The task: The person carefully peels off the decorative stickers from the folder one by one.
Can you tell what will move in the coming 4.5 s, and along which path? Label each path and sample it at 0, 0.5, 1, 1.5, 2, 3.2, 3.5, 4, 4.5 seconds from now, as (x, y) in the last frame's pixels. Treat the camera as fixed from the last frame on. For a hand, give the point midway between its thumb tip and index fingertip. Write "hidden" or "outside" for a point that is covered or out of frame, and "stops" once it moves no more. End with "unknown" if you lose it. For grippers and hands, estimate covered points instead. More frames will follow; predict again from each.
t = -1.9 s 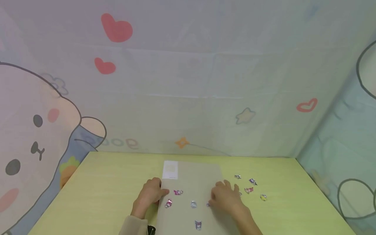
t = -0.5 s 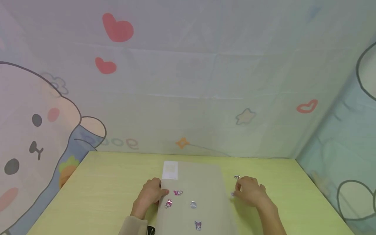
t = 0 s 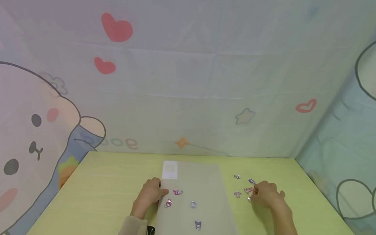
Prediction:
right hand: (253, 191) (253, 192) (247, 184) (226, 181) (210, 187) (197, 193) (198, 196) (199, 196) (201, 191)

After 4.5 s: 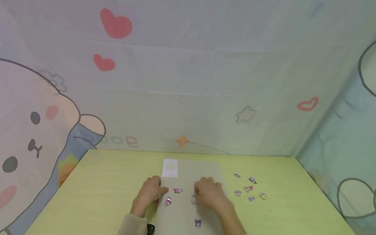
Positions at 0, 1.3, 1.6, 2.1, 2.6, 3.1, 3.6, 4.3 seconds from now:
pale blue round sticker: (193, 200) (253, 187) (265, 184) stops
right hand: (202, 190) (253, 180) (265, 175) (265, 178) (257, 171) (218, 175) (193, 181) (188, 183)

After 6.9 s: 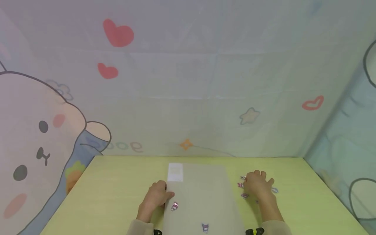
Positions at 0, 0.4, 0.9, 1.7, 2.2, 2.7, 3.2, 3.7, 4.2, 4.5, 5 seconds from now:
purple pointy-eared character sticker: (205, 228) (205, 228) (205, 228) (205, 228) (204, 228) (205, 228) (216, 219) (234, 216) (251, 212) (254, 210) (254, 210)
right hand: (247, 179) (248, 182) (238, 175) (210, 206) (208, 219) (208, 219) (220, 210) (238, 207) (253, 203) (256, 201) (255, 198)

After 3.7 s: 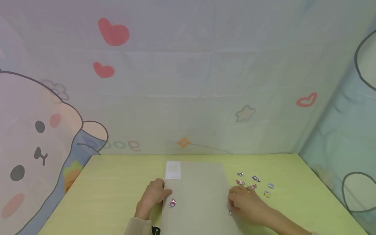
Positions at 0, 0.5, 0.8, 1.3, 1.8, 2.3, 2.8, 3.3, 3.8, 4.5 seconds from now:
purple pointy-eared character sticker: (230, 212) (247, 208) (250, 206) stops
right hand: (235, 203) (249, 198) (252, 197) (250, 194) (242, 190) (207, 192) (187, 196) (181, 194) (180, 194) (180, 191)

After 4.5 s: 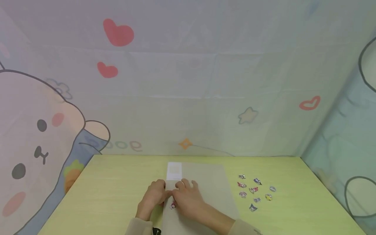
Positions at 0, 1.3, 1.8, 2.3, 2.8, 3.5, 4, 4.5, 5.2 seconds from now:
pink and white character sticker: (173, 205) (232, 196) (254, 206) (266, 208) (267, 209) hidden hidden hidden hidden
right hand: (182, 192) (236, 190) (256, 196) (267, 199) (268, 198) (245, 189) (231, 187) (231, 178) (232, 177)

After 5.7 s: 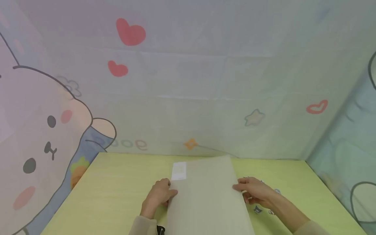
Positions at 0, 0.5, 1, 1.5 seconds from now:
translucent white folder: (206, 196) (214, 191) (214, 187) (207, 183)
left hand: (180, 183) (194, 179) (228, 170) (221, 163)
right hand: (235, 179) (237, 163) (227, 158) (223, 151)

